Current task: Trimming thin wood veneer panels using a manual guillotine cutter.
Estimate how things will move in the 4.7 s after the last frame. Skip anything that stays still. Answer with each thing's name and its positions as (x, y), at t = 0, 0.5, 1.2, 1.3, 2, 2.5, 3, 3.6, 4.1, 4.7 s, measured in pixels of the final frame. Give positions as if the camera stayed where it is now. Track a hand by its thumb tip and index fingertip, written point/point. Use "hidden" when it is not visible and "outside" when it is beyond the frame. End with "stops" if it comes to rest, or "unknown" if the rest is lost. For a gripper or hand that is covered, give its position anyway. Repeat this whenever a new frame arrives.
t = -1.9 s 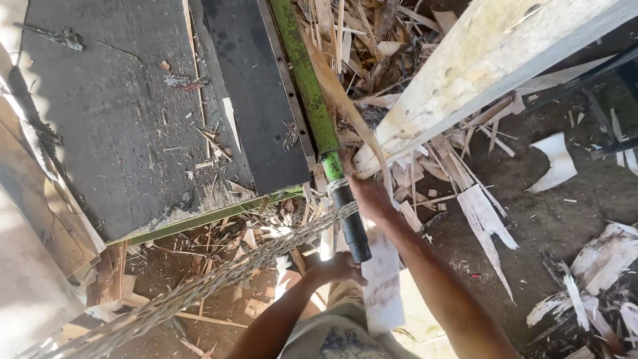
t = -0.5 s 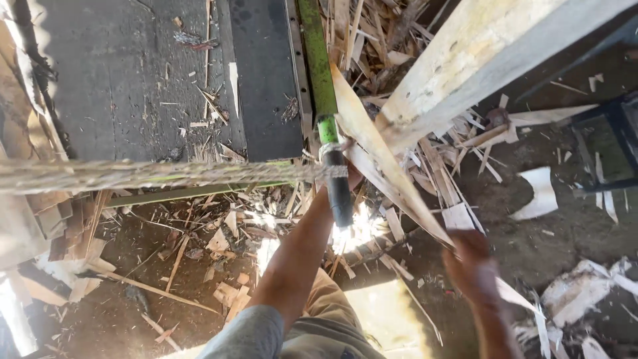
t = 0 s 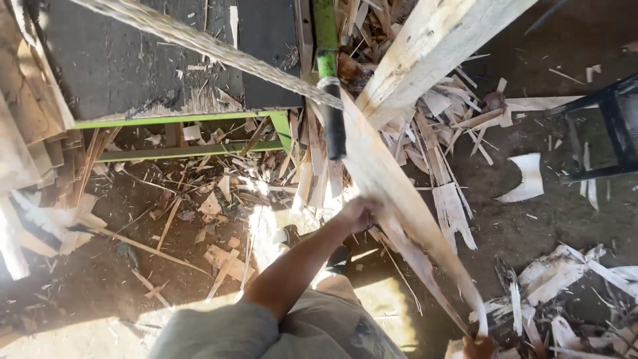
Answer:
green guillotine blade arm with black handle: (326, 48) (326, 48) (326, 48) (326, 48) (272, 7) outside (301, 43) outside (280, 8) (270, 8)
long pale orange veneer strip with white spots: (399, 204) (338, 224) (42, 207) (60, 177) (182, 78) (207, 50) (201, 61) (149, 29) (224, 67) (236, 33)
left hand: (380, 204)/(383, 202) (347, 249)/(354, 247) (25, 217)/(31, 204) (42, 187)/(51, 177) (188, 73)/(198, 74) (219, 47)/(219, 50) (222, 49)/(224, 50) outside (231, 118)/(262, 124) (246, 98)/(241, 97)

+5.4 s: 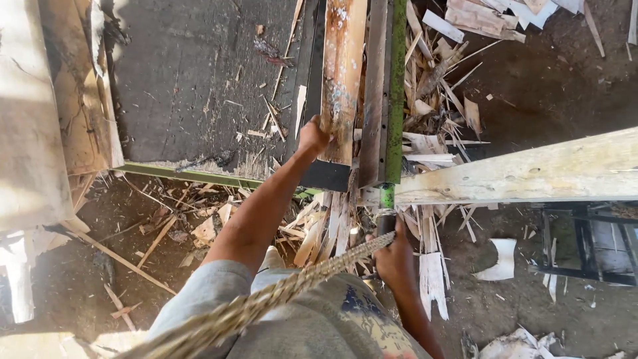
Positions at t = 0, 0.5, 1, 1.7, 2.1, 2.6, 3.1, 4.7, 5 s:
green guillotine blade arm with black handle: (392, 120) (395, 120) (378, 133) (380, 131) (379, 128) (380, 123) (382, 125) hidden (395, 137)
long pale orange veneer strip with white spots: (342, 75) (337, 85) (342, 95) (299, 111) (295, 110) (281, 97) (242, 115) outside hidden
left hand: (333, 137)/(319, 117) (329, 139)/(316, 120) (325, 137)/(321, 123) (267, 181)/(265, 173) (267, 186)/(261, 168) (223, 181)/(228, 167) (193, 173)/(196, 172) outside (293, 224)/(300, 216)
right hand: (370, 239)/(392, 212) (378, 242)/(399, 214) (357, 233)/(371, 221) (360, 242)/(376, 228) stops

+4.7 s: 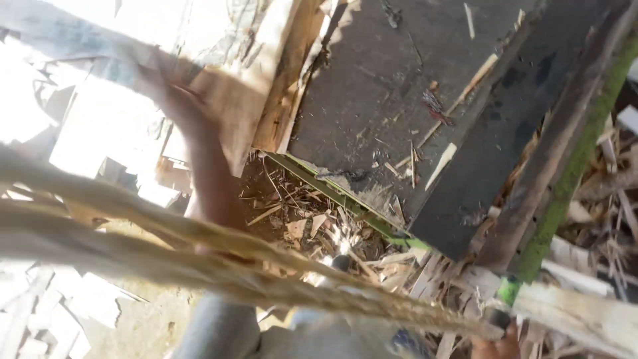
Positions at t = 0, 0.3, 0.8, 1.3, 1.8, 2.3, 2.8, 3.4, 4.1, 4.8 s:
green guillotine blade arm with black handle: hidden (535, 225) (517, 241) stops
short veneer piece with dark stain: hidden hidden hidden hidden (495, 271) (482, 253) (597, 358) outside (341, 284) (411, 237)
left hand: (159, 66)/(153, 62) (398, 264)/(404, 259) outside outside outside/(484, 351) outside/(427, 348) outside (354, 354)/outside (296, 336)/(309, 300) (366, 264)/(362, 239)

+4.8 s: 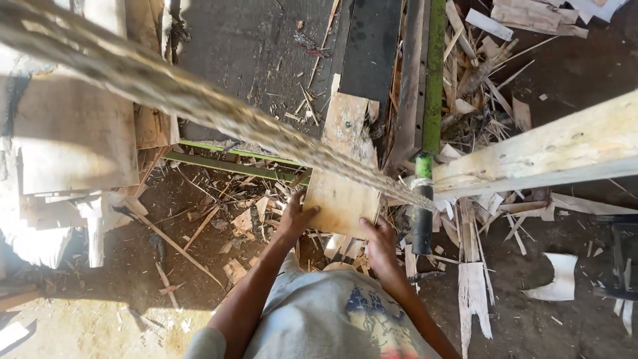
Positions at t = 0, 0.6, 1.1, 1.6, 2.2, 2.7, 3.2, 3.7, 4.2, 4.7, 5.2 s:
green guillotine blade arm with black handle: (431, 110) (431, 110) (432, 95) (432, 85) (408, 107) (418, 100) (428, 100) (423, 106) (433, 105) (432, 104) (422, 115)
short veneer piece with dark stain: (347, 165) (344, 140) (373, 110) (383, 88) (365, 86) (351, 85) (359, 113) (349, 131) (360, 129) (383, 128) (372, 146)
left hand: (318, 207)/(307, 187) (320, 186)/(314, 176) (355, 148)/(344, 127) (369, 127)/(361, 105) (353, 131)/(343, 107) (334, 149)/(323, 127) (323, 136)/(325, 132) (320, 139)/(322, 129) (328, 134)/(334, 128) (371, 136)/(368, 126) (357, 150)/(358, 146)
right hand: (362, 221)/(363, 221) (375, 209)/(380, 201) (406, 217)/(431, 188) (416, 208)/(435, 180) (389, 214)/(409, 197) (397, 215)/(415, 195) (404, 208)/(423, 184) (401, 210)/(423, 184) (410, 214)/(425, 188) (409, 211)/(429, 183) (403, 219)/(423, 186)

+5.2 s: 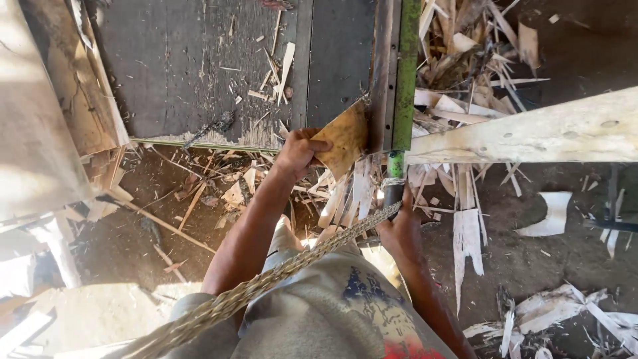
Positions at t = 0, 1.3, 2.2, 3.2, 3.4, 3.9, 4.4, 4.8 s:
green guillotine blade arm with black handle: (403, 95) (407, 93) (401, 88) outside outside hidden hidden hidden
short veneer piece with dark stain: (345, 138) (337, 148) (333, 142) (192, 161) (185, 166) (117, 205) outside hidden
left hand: (328, 142)/(330, 134) (313, 145)/(317, 125) (305, 135)/(307, 129) (153, 211)/(156, 196) (135, 221)/(142, 205) (97, 279)/(99, 261) outside (68, 200)/(34, 188)
right hand: (382, 216)/(403, 179) (382, 206)/(409, 178) (380, 205)/(408, 174) (313, 189)/(328, 173) (259, 155)/(290, 128) (306, 124)/(315, 123) (316, 178)/(324, 169) (267, 220)/(261, 192)

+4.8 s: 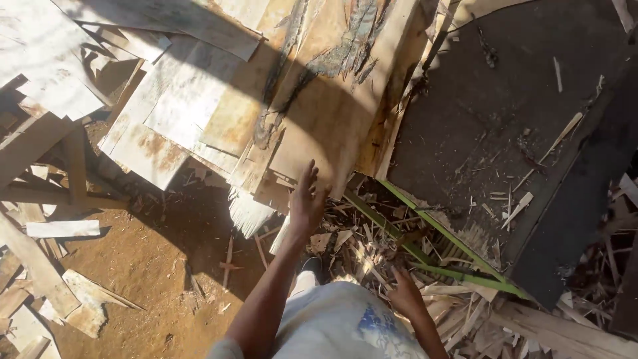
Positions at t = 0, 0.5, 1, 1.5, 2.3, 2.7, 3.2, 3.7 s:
large veneer sheet with bark streaks: (334, 80) (331, 66) (335, 66) (359, 82) (361, 72) stops
long thin bark strip: (284, 55) (284, 55) (284, 55) (284, 55) (327, 50) (379, 20) (387, 70) (358, 53)
wide grey-green bark piece: (334, 60) (334, 60) (334, 60) (334, 60) (334, 60) (334, 60) (334, 60) (354, 69)
left hand: (327, 185)/(309, 158) (268, 174)/(249, 152) (283, 187)/(270, 167) (295, 176)/(283, 166) (334, 143)/(333, 141) (335, 117)/(327, 100) (344, 122)/(334, 100) (338, 125)/(330, 108)
right hand: (387, 289)/(392, 262) (339, 188)/(344, 182) (370, 189)/(372, 182) (347, 177)/(352, 164) (330, 116)/(327, 122) (400, 87)/(397, 79) (405, 134)/(407, 129) (355, 103)/(365, 92)

